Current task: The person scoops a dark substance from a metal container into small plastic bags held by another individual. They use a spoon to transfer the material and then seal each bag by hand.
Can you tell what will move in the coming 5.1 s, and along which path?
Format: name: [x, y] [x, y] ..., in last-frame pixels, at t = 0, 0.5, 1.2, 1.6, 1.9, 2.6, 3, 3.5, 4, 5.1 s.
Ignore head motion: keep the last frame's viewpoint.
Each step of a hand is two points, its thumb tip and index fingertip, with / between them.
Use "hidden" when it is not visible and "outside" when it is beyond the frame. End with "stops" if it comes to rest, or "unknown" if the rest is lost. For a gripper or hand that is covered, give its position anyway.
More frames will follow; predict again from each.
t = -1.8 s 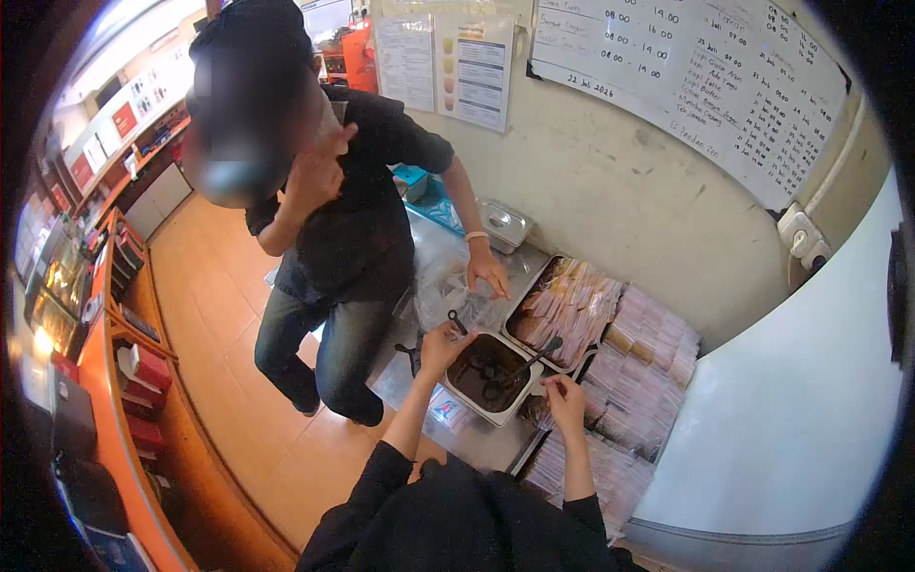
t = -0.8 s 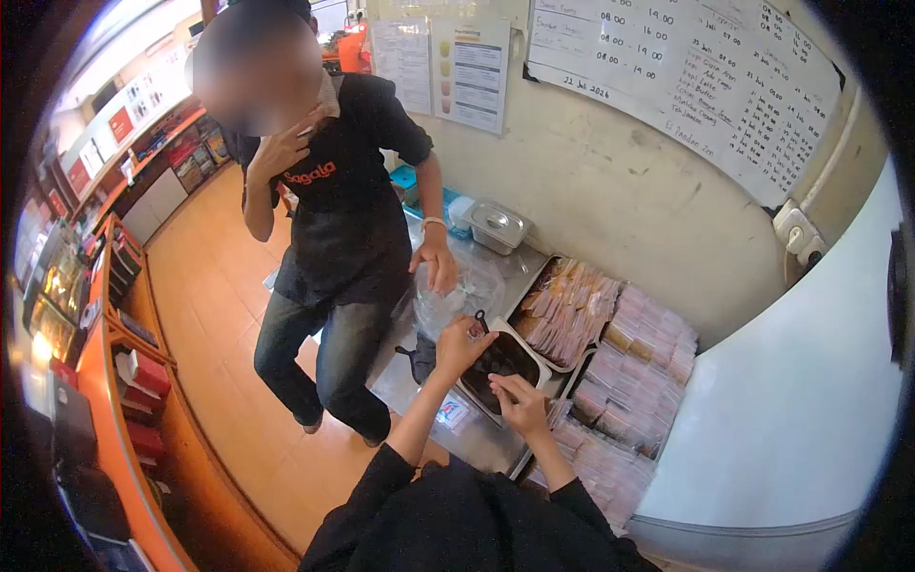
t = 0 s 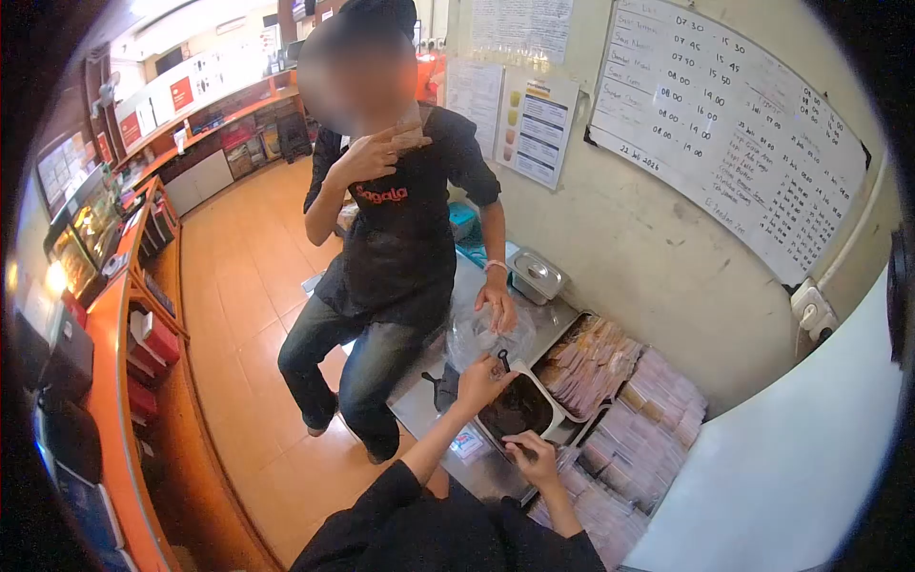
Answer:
black long-handled measuring spoon: [520, 445] [530, 445] [542, 441] [519, 452] [531, 442] [520, 450] [529, 441] [545, 428] [548, 443] [544, 427]
small clear zip bag for sauce: [497, 369] [502, 373] [494, 375] [496, 379] [502, 377] [507, 376] [499, 371] [498, 369] [516, 375] [490, 365]
right hand: [512, 444]/[510, 439] [533, 448]/[529, 444] [541, 441]/[539, 438] [516, 453]/[516, 450] [530, 445]/[529, 441] [519, 450]/[517, 449] [527, 439]/[528, 437] [543, 429]/[542, 427] [547, 443]/[538, 443] [577, 438]/[563, 433]

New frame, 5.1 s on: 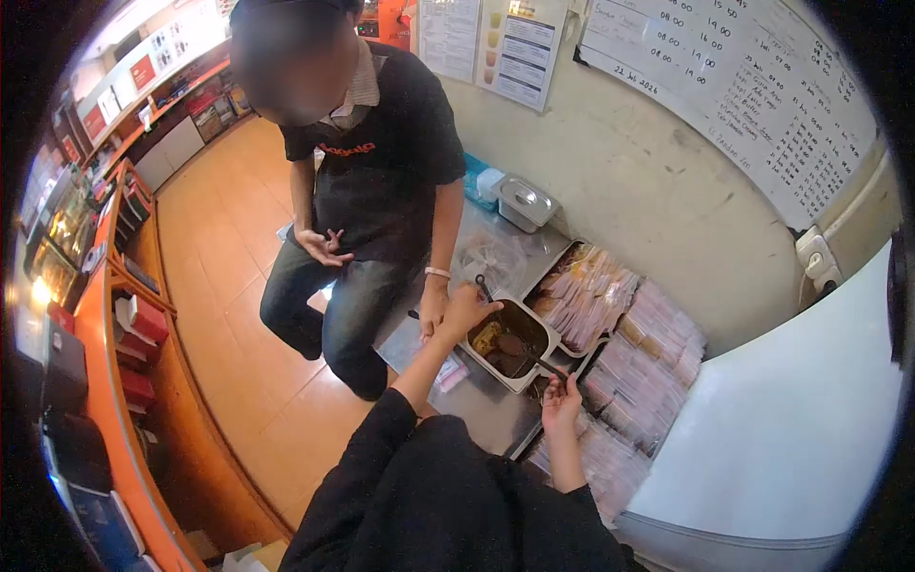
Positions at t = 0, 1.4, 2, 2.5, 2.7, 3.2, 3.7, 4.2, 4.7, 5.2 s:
black long-handled measuring spoon: [540, 363] [557, 347] [567, 346] [568, 349] [573, 344] [586, 322] [591, 322] [598, 321] [597, 321] [593, 327]
small clear zip bag for sauce: [480, 299] [472, 315] [476, 321] [484, 318] [489, 317] [522, 322] [526, 322] [532, 322] stops
left hand: [500, 308]/[480, 300] [485, 324]/[473, 296] [495, 331]/[477, 303] [502, 324]/[482, 298] [504, 324]/[485, 294] [540, 332]/[521, 297] [546, 332]/[525, 292] [548, 332]/[529, 294] stops
right hand: [576, 375]/[561, 370] [596, 356]/[577, 351] [605, 354]/[589, 349] [607, 360]/[590, 355] [614, 354]/[598, 348] [634, 330]/[613, 326] [640, 327]/[620, 323] [646, 322]/[623, 320] [644, 321]/[617, 320] [627, 325]/[605, 323]

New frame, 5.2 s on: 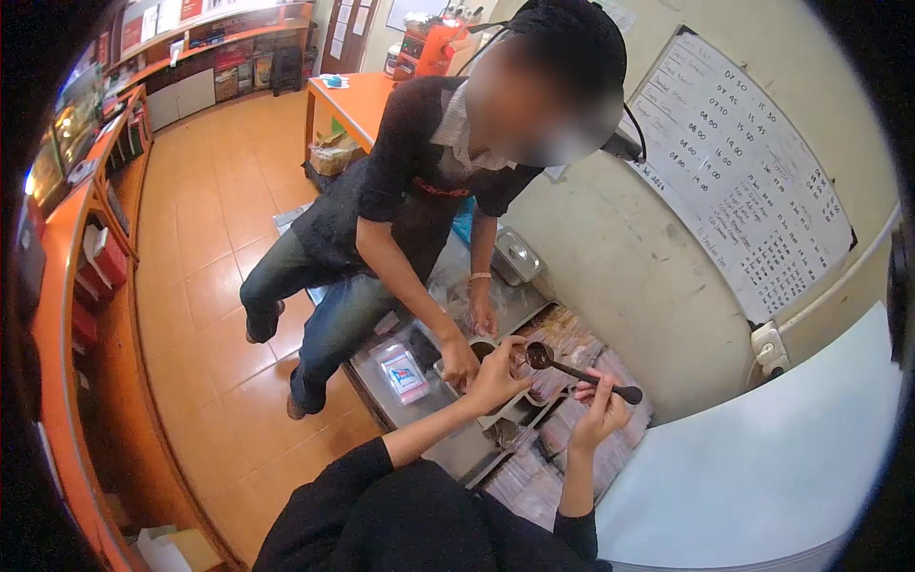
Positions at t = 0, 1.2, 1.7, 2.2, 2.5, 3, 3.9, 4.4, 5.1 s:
black long-handled measuring spoon: [580, 375] [583, 376] [569, 393] [527, 405] [535, 403] [523, 403] hidden hidden hidden
small clear zip bag for sauce: [519, 365] [518, 366] [515, 357] [515, 359] [514, 359] [514, 360] [529, 370] [533, 380] [522, 376]
left hand: [532, 378]/[523, 342] [531, 379]/[520, 342] [529, 367]/[519, 334] [535, 367]/[525, 348] [534, 370]/[525, 351] [532, 369]/[525, 352] [542, 380]/[529, 363] [533, 365]/[532, 361] [523, 368]/[525, 369]
right hand: [611, 377]/[590, 373] [626, 383]/[604, 379] [604, 396]/[584, 393] [540, 398]/[524, 402] [548, 399]/[534, 401] [522, 407]/[521, 406] [534, 392]/[548, 363] [557, 375]/[562, 374] [540, 379]/[544, 377]

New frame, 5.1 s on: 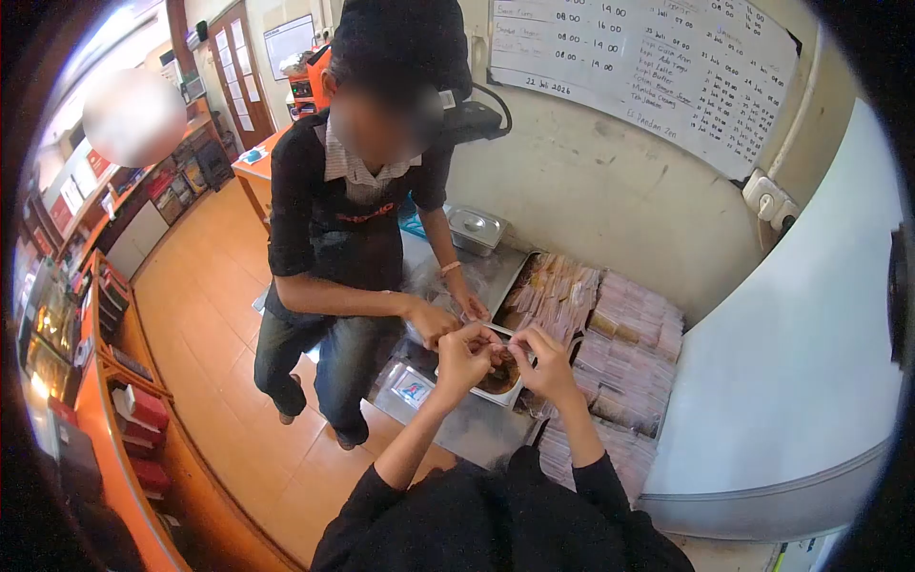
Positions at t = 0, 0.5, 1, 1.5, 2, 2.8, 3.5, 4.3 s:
small clear zip bag for sauce: [497, 352] [495, 353] [442, 339] [445, 347] [485, 367] [492, 432] [543, 403] hidden
small clear empty zip bag: hidden hidden hidden [432, 394] [475, 427] [497, 442] [493, 424] [524, 354]
left hand: [497, 343]/[498, 343] [493, 344]/[493, 344] [427, 328]/[425, 328] [428, 335]/[425, 335] [470, 360]/[468, 359] [495, 426]/[495, 423] [498, 424]/[496, 421] [528, 362]/[524, 359]
right hand: [516, 347]/[519, 344] [511, 351]/[515, 347] [447, 426]/[440, 413] [428, 412]/[418, 384] [470, 425]/[470, 415] [505, 441]/[508, 436] [539, 403]/[554, 403] [540, 363]/[544, 358]

